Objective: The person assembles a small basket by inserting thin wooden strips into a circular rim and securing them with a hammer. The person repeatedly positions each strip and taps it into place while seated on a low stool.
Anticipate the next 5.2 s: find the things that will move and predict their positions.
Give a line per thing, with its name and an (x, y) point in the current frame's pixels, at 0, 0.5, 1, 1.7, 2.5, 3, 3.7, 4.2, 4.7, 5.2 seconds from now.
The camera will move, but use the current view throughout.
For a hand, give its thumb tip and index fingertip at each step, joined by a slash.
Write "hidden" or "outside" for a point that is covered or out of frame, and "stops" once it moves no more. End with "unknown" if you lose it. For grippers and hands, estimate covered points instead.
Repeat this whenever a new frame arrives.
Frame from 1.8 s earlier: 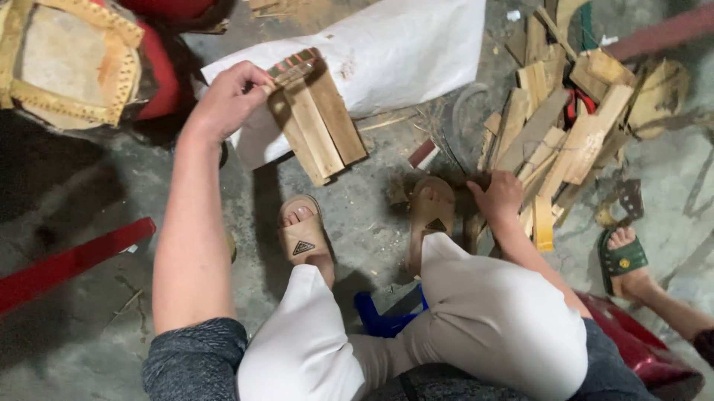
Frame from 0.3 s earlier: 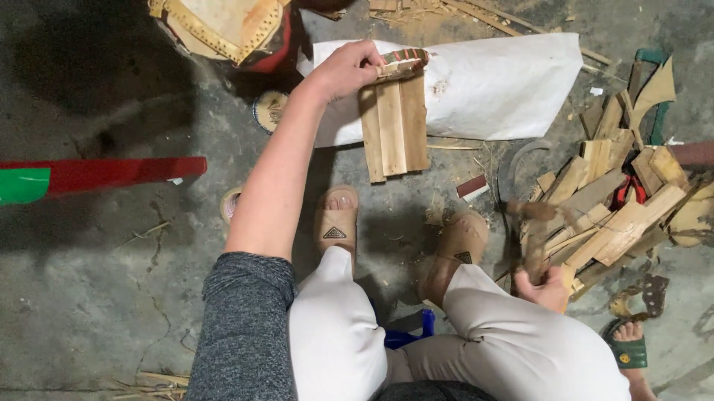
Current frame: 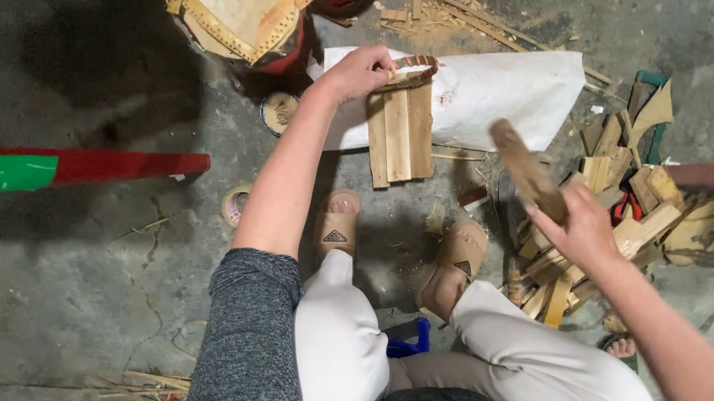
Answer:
wooden-handled claw hammer: (535, 184) (438, 127) (423, 115) (418, 117) (408, 115) (412, 109) (415, 104) (411, 101) (416, 102) (449, 126)
right hand: (530, 210)/(550, 206) (443, 149)/(457, 129) (433, 139)/(447, 120) (432, 139)/(446, 121) (427, 137)/(444, 120) (432, 130)/(449, 115) (429, 120)/(450, 106) (430, 120)/(452, 104) (435, 121)/(455, 106) (462, 148)/(474, 135)

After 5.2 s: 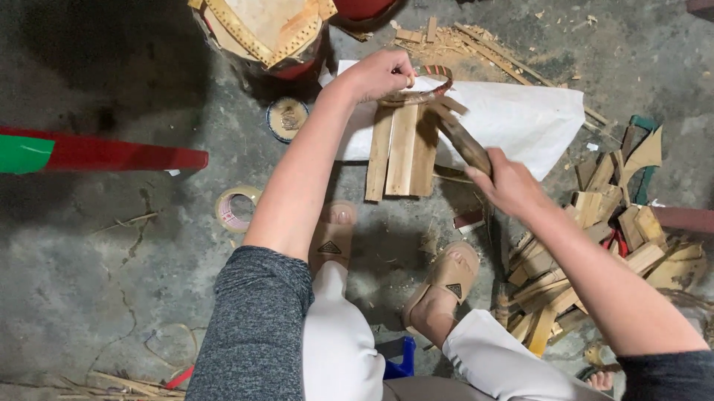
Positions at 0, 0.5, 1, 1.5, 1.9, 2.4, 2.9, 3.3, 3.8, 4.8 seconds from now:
wooden-handled claw hammer: (469, 148) (493, 222) (482, 233) hidden hidden hidden hidden (485, 222) stops
left hand: (407, 82)/(407, 84) (405, 84)/(408, 89) (409, 88)/(410, 91) (413, 87)/(413, 91) (410, 88)/(414, 91) (410, 88)/(412, 91) (409, 86)/(412, 90) (409, 86)/(410, 90) (402, 81)/(409, 86) (384, 154)/(383, 154)
right hand: (469, 170)/(480, 159) (497, 241)/(507, 230) (510, 258)/(503, 254) (409, 106)/(419, 110) (409, 106)/(417, 111) (415, 105)/(418, 110) (413, 106)/(420, 112) (434, 98)/(447, 106) (440, 79)/(436, 65) (455, 88)/(445, 75)

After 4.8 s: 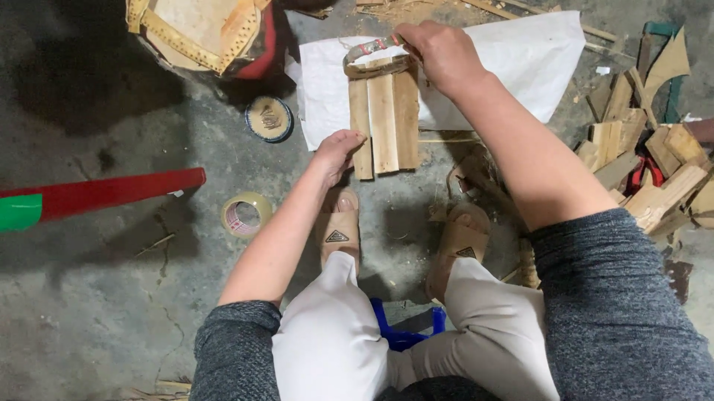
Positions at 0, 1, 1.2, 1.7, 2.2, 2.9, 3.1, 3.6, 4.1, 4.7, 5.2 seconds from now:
circular rim with attached wooden strips: (384, 108) (385, 112) (384, 113) (385, 116) (388, 114) (386, 115) (385, 114) (385, 112) (387, 110) (422, 110) (431, 113)
left hand: (363, 137)/(363, 137) (350, 149)/(354, 149) (343, 139)/(347, 140) (344, 125)/(348, 125) (362, 100)/(371, 98) (355, 141)/(357, 141) (363, 148)/(363, 147) (375, 150)/(377, 147) (383, 151)/(384, 147) (413, 153)/(416, 150) (422, 154)/(423, 150)
right hand: (416, 51)/(400, 40) (418, 55)/(396, 29) (411, 58)/(403, 40) (417, 74)/(408, 31) (415, 60)/(411, 46) (418, 81)/(430, 37) (419, 77)/(415, 59) (414, 68)/(424, 59) (413, 67)/(411, 65) (453, 69)/(454, 69) (467, 69)/(466, 72)

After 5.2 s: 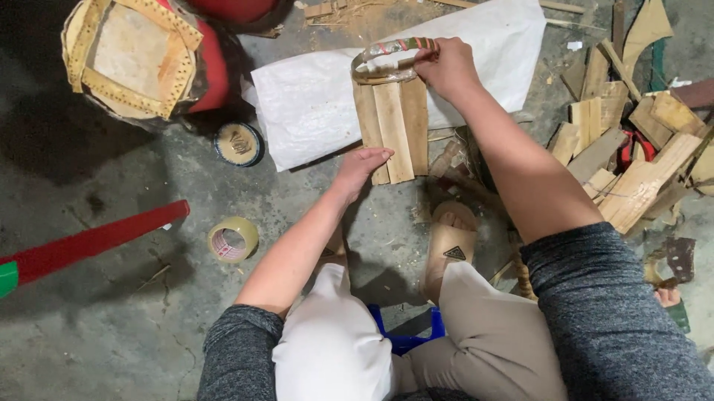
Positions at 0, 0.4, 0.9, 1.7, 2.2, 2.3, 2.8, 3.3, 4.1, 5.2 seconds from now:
wooden-handled claw hammer: (475, 187) (475, 187) (475, 187) (475, 187) (475, 187) (475, 187) (475, 187) (475, 187) (479, 193) (418, 127)
left hand: (389, 155)/(391, 150) (384, 157)/(388, 153) (374, 159)/(377, 158) (345, 83)/(350, 79) (386, 65)/(391, 71) (377, 63)/(385, 71) (366, 58)/(370, 63) (362, 60)/(372, 64) (358, 59)/(370, 64) (354, 63)/(366, 63)
right hand: (421, 63)/(420, 67) (424, 64)/(422, 67) (427, 56)/(432, 66) (428, 60)/(431, 61) (424, 59)/(429, 53) (423, 59)/(429, 50) (417, 60)/(418, 59) (463, 119)/(470, 94) (483, 213)/(493, 213) (411, 150)/(416, 127)

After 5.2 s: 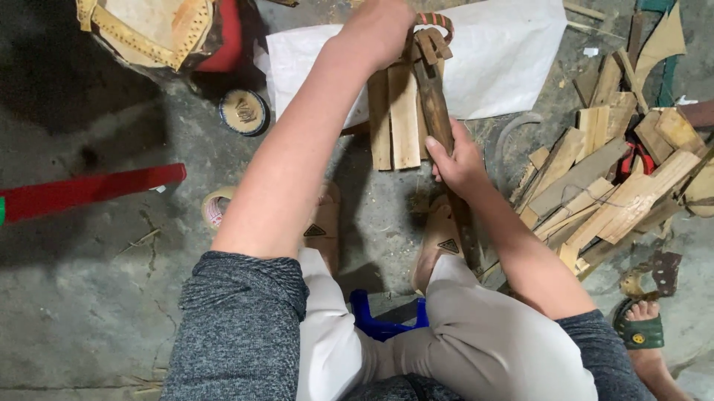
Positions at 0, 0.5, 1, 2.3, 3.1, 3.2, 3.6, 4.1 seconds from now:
left hand: (381, 42)/(394, 44) (379, 35)/(394, 49) (378, 27)/(397, 33) (390, 27)/(407, 26) stops

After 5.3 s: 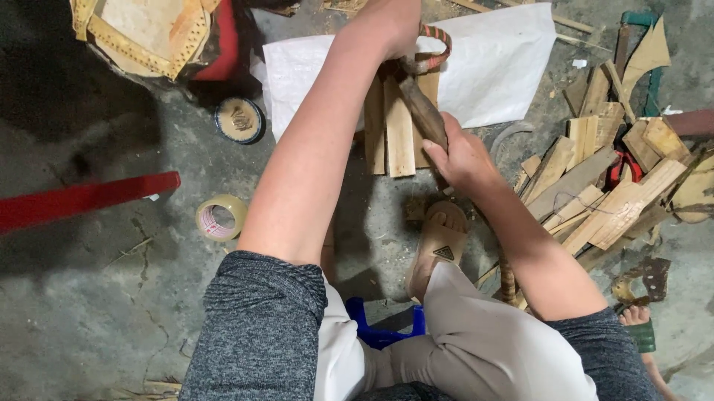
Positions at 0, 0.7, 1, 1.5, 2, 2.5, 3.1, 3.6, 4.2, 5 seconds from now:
wooden-handled claw hammer: (427, 119) (428, 118) (429, 119) (504, 157) (495, 162) (489, 133) stops
left hand: (395, 42)/(404, 36) (391, 35)/(401, 38) (395, 33)/(404, 39) (404, 28)/(406, 35) (407, 31)/(402, 42) stops
right hand: (427, 142)/(436, 117) (427, 142)/(435, 118) (428, 144)/(436, 119) (493, 178)/(504, 161) (494, 180)/(510, 163) (418, 78)/(412, 71) (410, 66)/(406, 72) (416, 73)/(410, 77) (391, 66)/(400, 80) (394, 62)/(396, 77)

